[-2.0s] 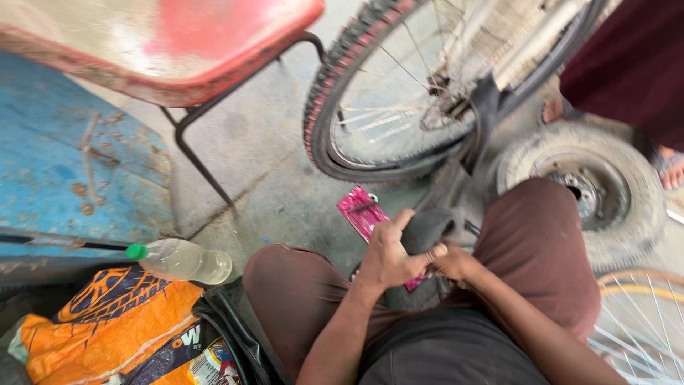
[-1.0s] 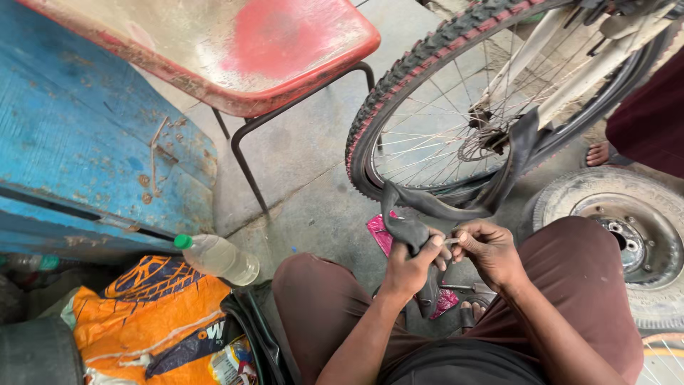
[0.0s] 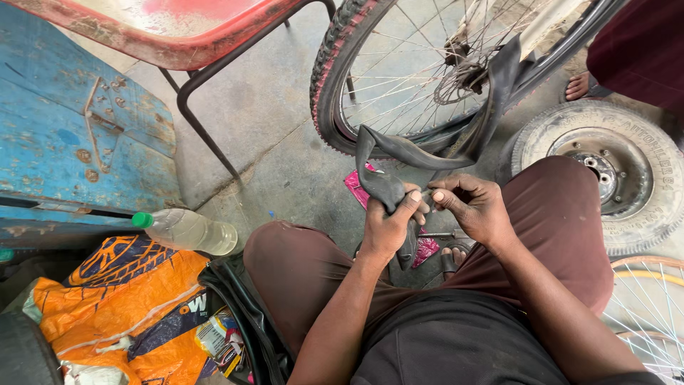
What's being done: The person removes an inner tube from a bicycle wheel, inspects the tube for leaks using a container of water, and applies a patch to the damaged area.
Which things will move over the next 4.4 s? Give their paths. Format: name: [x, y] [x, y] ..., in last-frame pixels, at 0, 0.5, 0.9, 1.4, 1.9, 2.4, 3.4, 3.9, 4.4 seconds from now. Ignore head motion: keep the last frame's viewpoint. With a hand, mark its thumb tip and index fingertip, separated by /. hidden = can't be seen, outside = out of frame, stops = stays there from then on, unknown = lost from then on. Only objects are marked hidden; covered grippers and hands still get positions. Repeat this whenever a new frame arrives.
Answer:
black rubber inner tube: [395, 150] [395, 151] [396, 148] [398, 147] [401, 147] [405, 150] [487, 190] [474, 255] [489, 224]
left hand: [416, 193]/[420, 192] [415, 193]/[419, 194] [417, 196]/[421, 196] [416, 195]/[419, 194] [420, 198]/[424, 198] [418, 198]/[421, 198] [472, 244]/[449, 194] [324, 60]/[305, 47] [342, 75]/[350, 106]
right hand: [437, 193]/[434, 185] [434, 199]/[433, 188] [436, 198]/[434, 191] [441, 186]/[448, 169] [433, 189]/[441, 207] [444, 189]/[449, 182] [493, 145]/[475, 136] [586, 238]/[591, 241] [470, 114]/[463, 87]

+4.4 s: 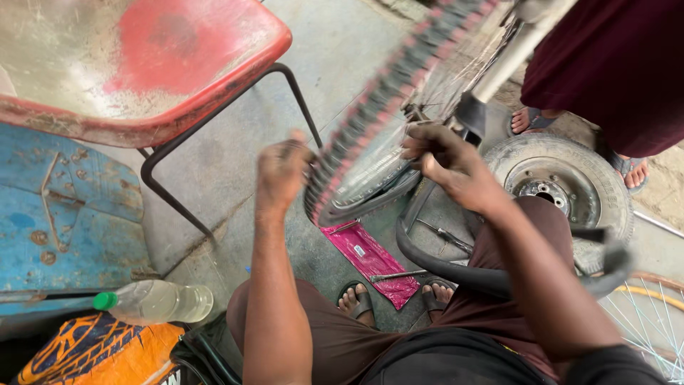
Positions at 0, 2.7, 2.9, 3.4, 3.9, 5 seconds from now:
bicycle wheel with red-striped knobby tire: [406, 112] [490, 109] [490, 97] [484, 114] [485, 93] [474, 86]
left hand: [299, 134]/[313, 160] [388, 163]/[386, 159] [388, 158]/[391, 155] [405, 153]/[398, 156] [394, 145]/[387, 142] [383, 151]/[388, 155]
right hand: [424, 163]/[415, 136] [604, 129]/[518, 133] [556, 125]/[481, 108] [452, 172]/[449, 147] [404, 210]/[409, 211] [574, 74]/[493, 56]

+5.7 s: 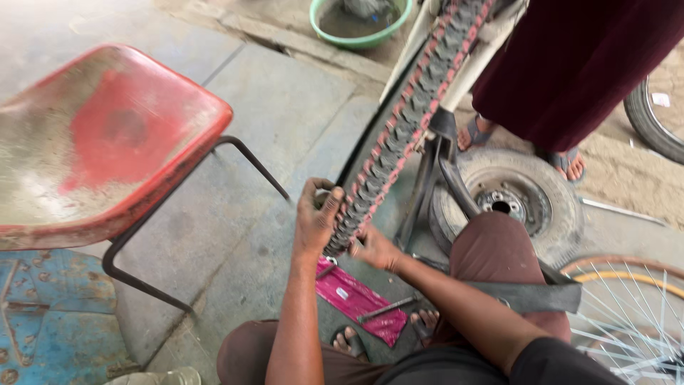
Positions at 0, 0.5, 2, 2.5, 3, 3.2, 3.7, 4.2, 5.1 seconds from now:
black rubber inner tube: [502, 297] [502, 297] [502, 297] [502, 297] [502, 297] [502, 297] [502, 297] [496, 272] [303, 170]
bicycle wheel with red-striped knobby tire: [404, 123] [407, 117] [390, 121] [407, 131] [391, 125] [401, 131] [359, 119] [350, 104] [350, 104]
left hand: [340, 191]/[334, 190] [327, 192]/[334, 191] [300, 178]/[302, 181] [295, 178]/[297, 180] [294, 177]/[295, 179] [297, 175]/[297, 179] [323, 183]/[309, 187] [482, 313]/[470, 242] [269, 222]/[274, 214]
right hand: [347, 237]/[347, 234] [460, 89]/[444, 84] [431, 101]/[392, 100] [353, 230]/[354, 233] [386, 176]/[385, 190] [358, 204]/[363, 212] [506, 187]/[509, 177] [555, 207]/[530, 203] [432, 97]/[430, 86]

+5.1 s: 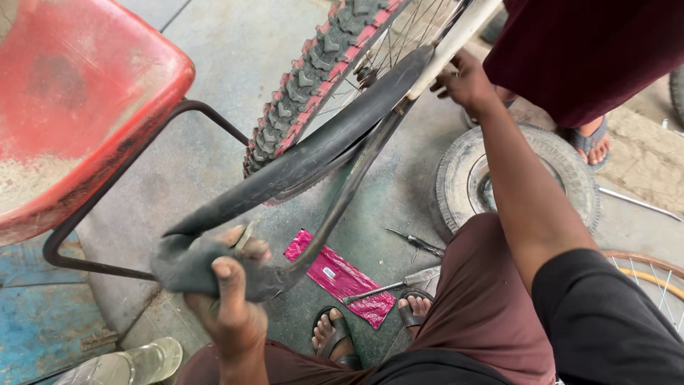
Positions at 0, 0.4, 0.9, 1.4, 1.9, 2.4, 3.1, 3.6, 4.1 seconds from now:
black rubber inner tube: [273, 182] [281, 166] [315, 183] [148, 275] [171, 240] [135, 260] [113, 317] [119, 352] [119, 336]
left hand: [221, 263]/[233, 237] [252, 286]/[269, 254] [313, 242]/[313, 237] [251, 220]/[250, 210] [254, 208]/[256, 208] [257, 211]/[258, 207] [279, 231]/[276, 234] [291, 245]/[300, 248] [296, 245]/[303, 250]

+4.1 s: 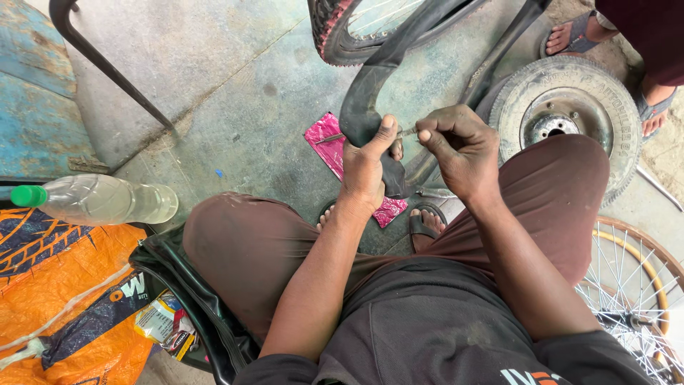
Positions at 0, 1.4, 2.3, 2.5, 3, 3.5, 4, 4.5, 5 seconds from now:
black rubber inner tube: [361, 98] [413, 93] [398, 89] [400, 90] [401, 83] [405, 88] [411, 84] [415, 81] [412, 77]
left hand: [392, 122]/[392, 130] [451, 162]/[449, 153] [443, 166]/[435, 150] [444, 169]/[436, 151] [451, 163]/[441, 152] [454, 164]/[445, 153] [460, 161]/[451, 153] stops
right hand: [420, 133]/[422, 124] [401, 124]/[400, 115] [510, 158]/[507, 149] [508, 164]/[506, 153] [514, 164]/[518, 146] [523, 155]/[521, 147] [528, 149]/[522, 148] [532, 152]/[527, 143] [529, 149]/[521, 143]

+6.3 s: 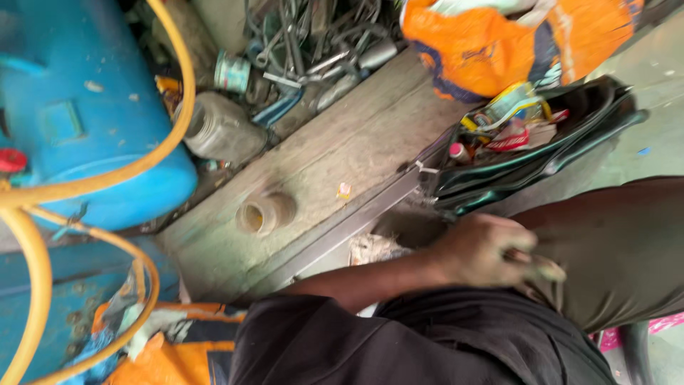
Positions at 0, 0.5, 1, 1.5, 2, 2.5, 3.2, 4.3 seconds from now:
thin brown valve tool: [526, 260] [562, 256] [603, 252] outside hidden hidden hidden hidden
left hand: [544, 277]/[506, 263] [441, 283]/[450, 275] [603, 237]/[616, 228] outside outside outside outside outside

